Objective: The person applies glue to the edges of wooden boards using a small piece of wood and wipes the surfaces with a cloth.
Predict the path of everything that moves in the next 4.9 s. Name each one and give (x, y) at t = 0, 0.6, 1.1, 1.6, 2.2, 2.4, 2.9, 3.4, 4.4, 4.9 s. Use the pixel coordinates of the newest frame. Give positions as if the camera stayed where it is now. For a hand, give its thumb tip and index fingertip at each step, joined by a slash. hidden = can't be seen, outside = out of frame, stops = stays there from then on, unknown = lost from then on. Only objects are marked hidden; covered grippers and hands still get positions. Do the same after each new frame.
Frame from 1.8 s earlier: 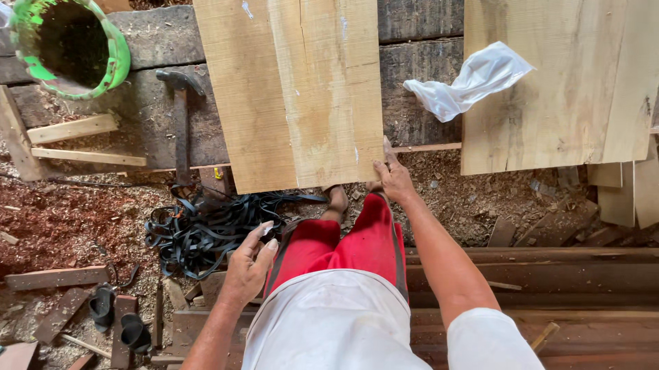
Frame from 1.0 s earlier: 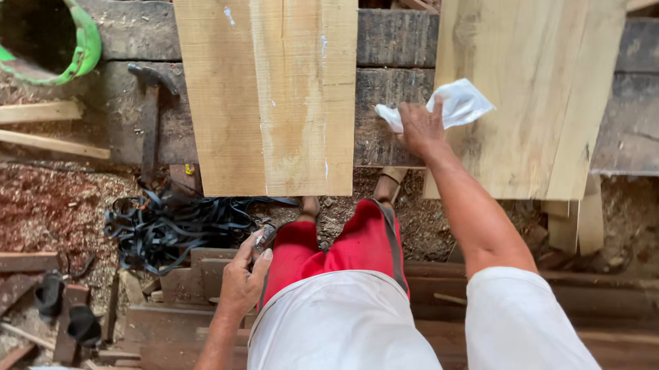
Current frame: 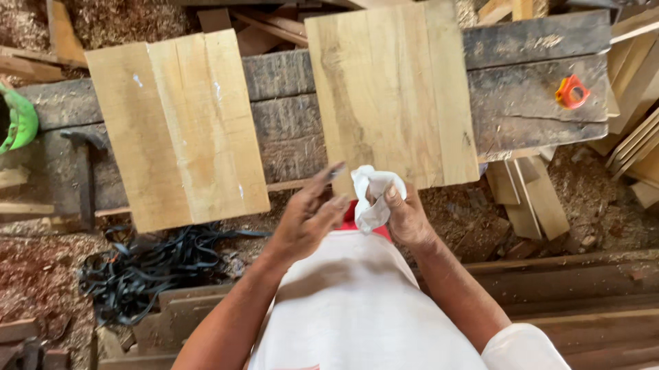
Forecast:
white plastic glue bag: (374, 195) (374, 214) (443, 157) (472, 116) stops
wide wooden board with dark grain: (348, 103) (348, 103) (348, 103) (348, 103) (363, 117) (370, 158) (354, 166) (355, 157) (347, 153) (347, 151)
left hand: (337, 196)/(341, 162) (361, 221)/(369, 191) (393, 174)/(402, 161) (335, 182)/(337, 172) (289, 170)/(296, 159) (291, 142)/(298, 128) (304, 97)/(300, 64) (315, 119)/(312, 93) (282, 83)/(300, 65) (294, 82)/(298, 59)
right hand: (387, 179)/(367, 188) (375, 205)/(368, 222) (439, 152)/(442, 162) (408, 183)/(417, 179) (362, 204)/(375, 198) (405, 242)/(416, 237) (406, 258)/(418, 246) (415, 252)/(424, 247) stops

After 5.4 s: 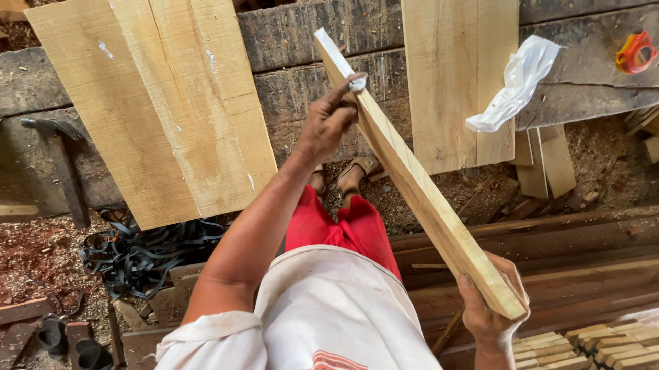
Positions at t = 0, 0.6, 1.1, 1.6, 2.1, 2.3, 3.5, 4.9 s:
wide wooden board with dark grain: (414, 177) (419, 190) (418, 192) (421, 184) (427, 185) (424, 180) (441, 174) (349, 84)
left hand: (349, 106)/(360, 77) (384, 171)/(388, 120) (362, 157)/(373, 112) (412, 246)/(443, 212) (411, 219)/(426, 203) (426, 260)/(466, 233) (388, 243)/(413, 227) (334, 195)/(333, 173)
right hand: (464, 271)/(474, 261) (455, 272)/(465, 263) (451, 274)/(460, 265) (451, 271)/(460, 264) (454, 267)/(463, 261) (453, 268)/(462, 262) (462, 267)/(468, 257) (385, 179)/(379, 185)

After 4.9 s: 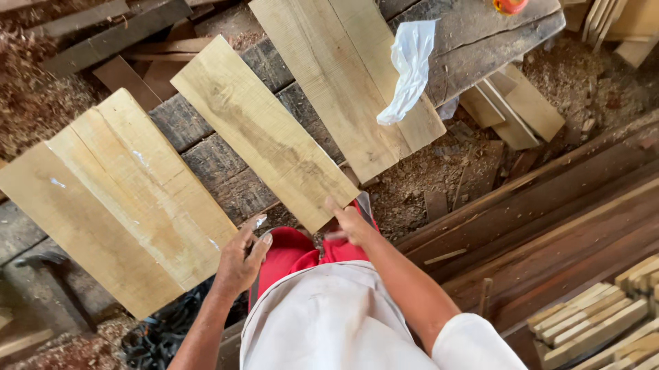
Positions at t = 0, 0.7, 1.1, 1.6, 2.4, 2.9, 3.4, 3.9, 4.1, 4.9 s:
white plastic glue bag: (409, 70) (413, 57) (414, 58) (411, 65) stops
wide wooden board with dark grain: (266, 132) (264, 123) (264, 123) (264, 123) (239, 140) (240, 141) (247, 137) (278, 133) (282, 123) (278, 111)
left hand: (270, 237)/(266, 217) (383, 126)/(366, 114) (389, 122)/(380, 110) (312, 170)/(306, 149) (295, 215)/(279, 177) (276, 197)/(266, 160) (330, 263)/(346, 253) (254, 165)/(231, 160) (261, 150)/(237, 148) (263, 143)/(243, 140)
right hand: (334, 199)/(337, 204) (382, 122)/(384, 111) (384, 119)/(386, 109) (361, 196)/(367, 191) (316, 211)/(318, 189) (310, 210)/(310, 187) (316, 204)/(319, 184) (341, 196)/(345, 186) (335, 187)/(330, 180) (341, 190)/(348, 203)

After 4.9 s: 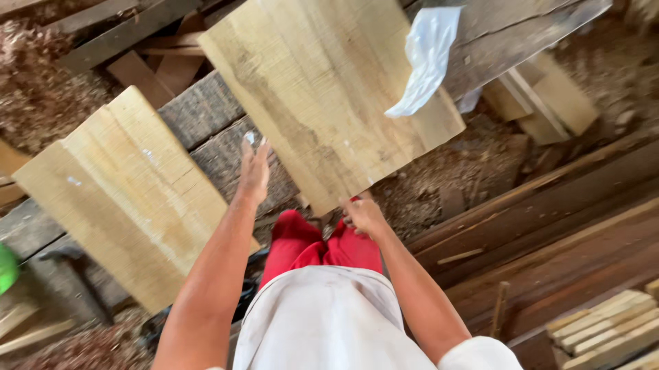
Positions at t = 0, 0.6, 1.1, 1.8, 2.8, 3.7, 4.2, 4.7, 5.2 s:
white plastic glue bag: (426, 60) (425, 43) (489, 57) (546, 45) outside outside stops
narrow pale wooden board: (396, 51) (396, 51) (396, 51) (396, 51) (396, 51) (392, 43) (446, 38) (446, 188) (442, 192)
left hand: (267, 143)/(248, 138) (298, 200)/(295, 195) (393, 119)/(391, 104) (573, 55)/(533, 12) (534, 36)/(521, 20) (359, 190)/(358, 188) (297, 209)/(299, 215) (316, 170)/(319, 170) (327, 120)/(317, 93)
right hand: (348, 191)/(356, 203) (404, 92)/(403, 77) (503, 15)/(471, 60) (548, 20)/(520, 64) outside/(530, 5) (442, 150)/(448, 112) (478, 137)/(491, 110) (515, 268)/(515, 245) (511, 264)/(527, 243)

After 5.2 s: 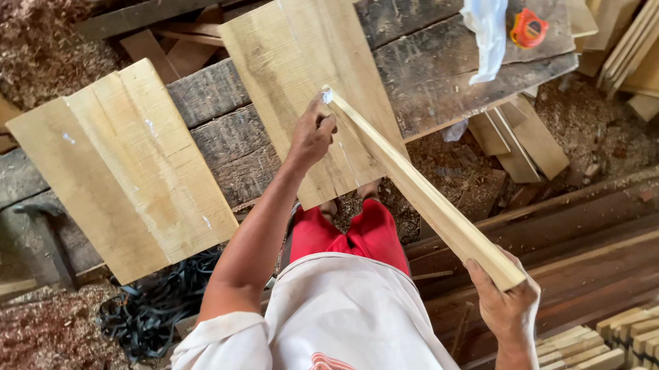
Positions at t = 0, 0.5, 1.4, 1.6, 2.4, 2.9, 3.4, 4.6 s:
narrow pale wooden board: (420, 191) (421, 189) (424, 182) (425, 182) (413, 183) (405, 185) (403, 187) (416, 185)
left hand: (329, 116)/(324, 91) (331, 118)/(322, 87) (315, 102)/(318, 86) (315, 110)/(321, 90) (355, 139)/(359, 117) (374, 158)/(371, 118) (370, 190)/(382, 160) (437, 251)/(448, 197)
right hand: (471, 265)/(487, 249) (480, 268)/(498, 254) (488, 264)/(508, 254) (487, 263)/(509, 253) (480, 265)/(502, 252) (459, 265)/(479, 252) (457, 268)/(476, 255) (469, 258)/(481, 247)

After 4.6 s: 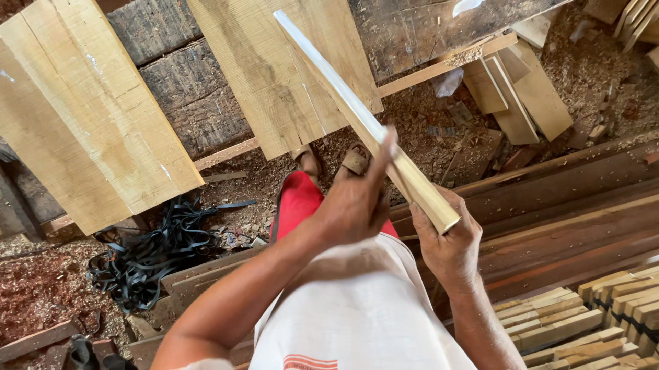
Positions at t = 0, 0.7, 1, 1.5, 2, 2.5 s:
narrow pale wooden board: (360, 121) (361, 126) (358, 124) (362, 126) (363, 124) (374, 123)
left hand: (381, 196)/(390, 132) (391, 196)/(406, 149) (420, 241)/(442, 194) (395, 217)/(418, 181) (419, 238)/(432, 216) (391, 213)/(422, 190)
right hand: (417, 204)/(432, 192) (416, 206)/(425, 196) (414, 210)/(426, 197) (412, 206)/(424, 193) (412, 205)/(425, 191) (425, 193)/(438, 186)

